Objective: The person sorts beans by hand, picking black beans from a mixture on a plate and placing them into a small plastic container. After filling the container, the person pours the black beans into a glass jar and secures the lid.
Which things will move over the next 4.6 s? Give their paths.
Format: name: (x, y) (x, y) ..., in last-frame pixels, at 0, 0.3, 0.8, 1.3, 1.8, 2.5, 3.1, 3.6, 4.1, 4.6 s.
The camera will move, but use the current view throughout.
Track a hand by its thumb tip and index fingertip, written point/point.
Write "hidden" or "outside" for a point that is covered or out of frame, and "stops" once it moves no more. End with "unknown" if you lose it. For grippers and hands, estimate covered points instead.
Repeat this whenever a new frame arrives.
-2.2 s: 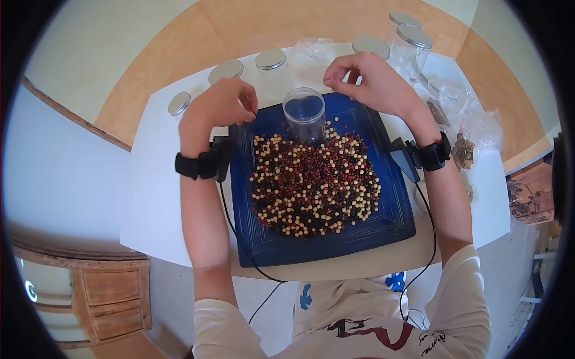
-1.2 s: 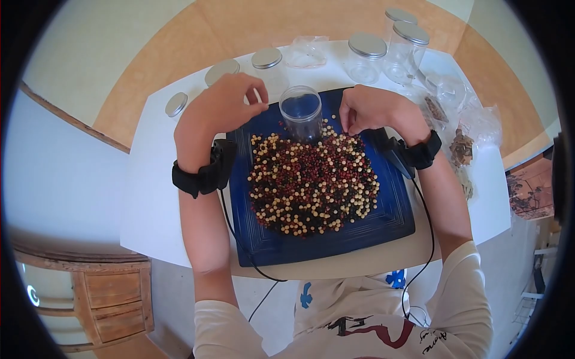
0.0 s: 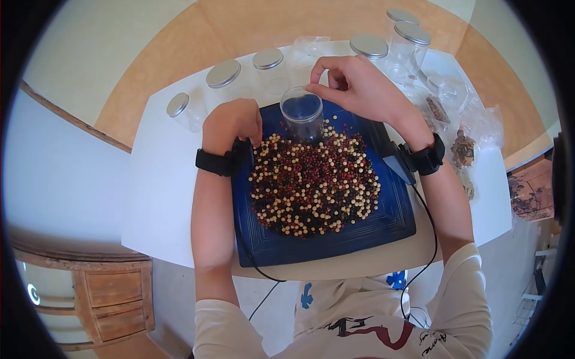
left hand: (247, 145)/(252, 140) (248, 137)/(248, 132) (275, 85)/(271, 78) (273, 98)/(267, 93) (274, 139)/(276, 136) (273, 143)/(276, 136) (270, 143)/(270, 138) (268, 139)/(267, 137) (283, 86)/(285, 77) (273, 110)/(273, 104)
right hand: (311, 90)/(318, 86) (319, 78)/(326, 77) (342, 125)/(338, 121) (344, 136)/(338, 132) (343, 140)/(339, 133) (339, 105)/(338, 101) (315, 92)/(315, 89) (333, 99)/(334, 97) (360, 137)/(355, 132) (360, 138)/(356, 133)

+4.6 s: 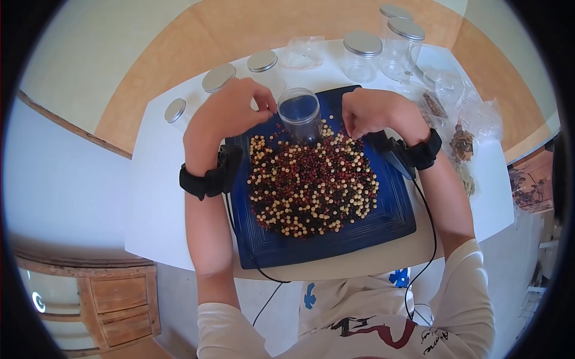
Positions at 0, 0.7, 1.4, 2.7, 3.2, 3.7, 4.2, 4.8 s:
black bean: hidden hidden hidden hidden hidden (339, 120) (310, 85) hidden
left hand: (268, 112)/(268, 107) (276, 143)/(278, 139) (275, 146)/(273, 144) (277, 141)/(280, 134) (279, 148)/(283, 141) (274, 147)/(276, 142) (267, 147)/(270, 138) (259, 92)/(259, 83)
right hand: (356, 137)/(353, 132) (312, 93)/(307, 87) (318, 77)/(327, 82) (350, 148)/(344, 141) (350, 145)/(346, 140) (348, 119)/(342, 116) (317, 92)/(313, 81) (343, 119)/(338, 116)

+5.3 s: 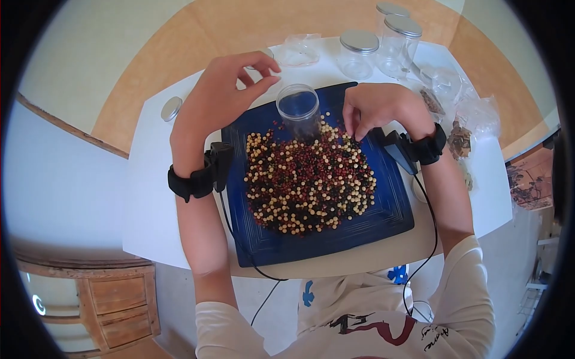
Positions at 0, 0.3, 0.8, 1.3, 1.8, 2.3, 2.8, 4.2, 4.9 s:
black bean: hidden hidden hidden hidden hidden (267, 131) (287, 90) hidden hidden
left hand: (274, 81)/(275, 70) (259, 125)/(262, 117) (252, 154)/(260, 139) (254, 153)/(261, 142) (258, 148)/(262, 143) (257, 137)/(255, 132) (282, 94)/(276, 88) (264, 142)/(269, 134) (259, 123)/(258, 118)
right hand: (362, 140)/(352, 133) (358, 143)/(351, 136) (355, 144)/(350, 136) (350, 143)/(348, 135) (353, 143)/(348, 136) (353, 141)/(348, 132) (345, 131)/(344, 126) (310, 79)/(298, 71) (351, 128)/(344, 125)

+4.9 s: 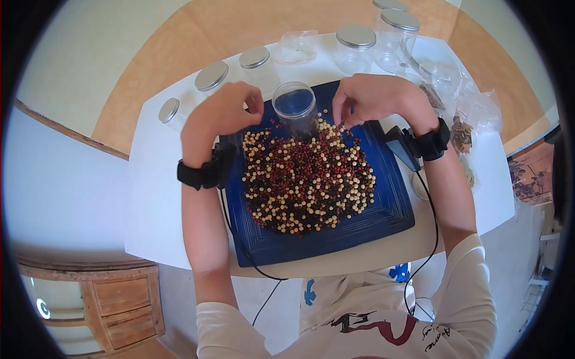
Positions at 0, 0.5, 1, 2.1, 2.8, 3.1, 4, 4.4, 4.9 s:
left hand: (256, 122)/(255, 117) (273, 89)/(269, 79) (249, 138)/(253, 127) (254, 142)/(258, 139) (264, 89)/(260, 81) (279, 92)/(277, 84) (258, 143)/(271, 139) (260, 150)/(269, 142) (263, 149)/(267, 146)
right hand: (349, 125)/(342, 122) (353, 137)/(347, 131) (356, 135)/(347, 130) (305, 85)/(300, 77) (336, 134)/(332, 130) (336, 140)/(331, 134) (335, 123)/(335, 119) (298, 82)/(304, 80) (330, 122)/(327, 120)

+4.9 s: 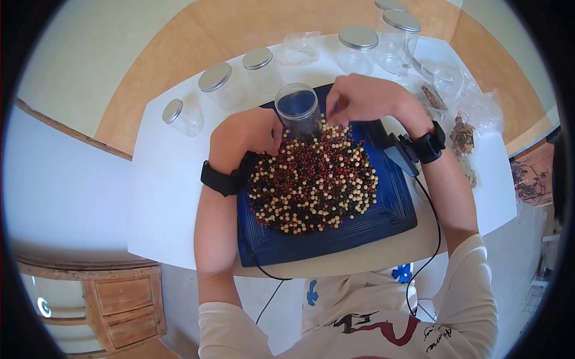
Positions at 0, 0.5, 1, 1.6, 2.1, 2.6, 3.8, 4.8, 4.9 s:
left hand: (267, 150)/(270, 147) (259, 111)/(253, 106) (281, 89)/(272, 86) (285, 104)/(277, 97) (268, 100)/(272, 86) (290, 126)/(292, 78) (291, 125)/(287, 82) (291, 131)/(289, 86) (291, 135)/(290, 89)
right hand: (332, 123)/(330, 121) (332, 141)/(328, 135) (331, 137)/(331, 134) (326, 129)/(328, 127) (309, 73)/(308, 71) (328, 122)/(323, 121) (333, 133)/(319, 132) (341, 151)/(330, 145) (340, 152)/(330, 145)

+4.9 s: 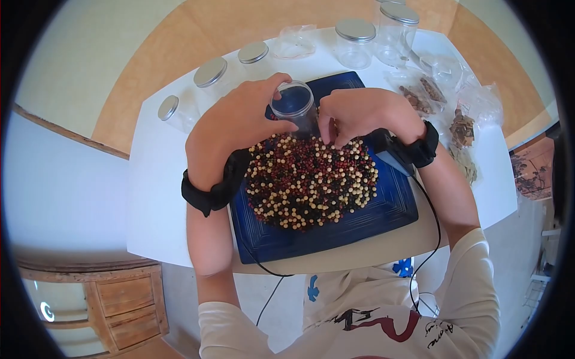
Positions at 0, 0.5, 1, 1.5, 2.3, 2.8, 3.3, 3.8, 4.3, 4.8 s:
left hand: (288, 128)/(287, 82) (266, 155)/(269, 138) (266, 159)/(271, 147) (259, 155)/(266, 143) (258, 148)/(261, 139) (247, 99)/(242, 90) (274, 84)/(265, 75) (255, 108)/(253, 104) (252, 146)/(257, 137) (251, 139)/(253, 134)
right hand: (339, 146)/(328, 139) (340, 148)/(332, 144) (326, 142)/(326, 137) (304, 103)/(303, 94) (301, 92)/(292, 85) (318, 80)/(322, 77) (339, 135)/(334, 129) (328, 111)/(328, 106) (292, 80)/(301, 74) (324, 95)/(328, 92)

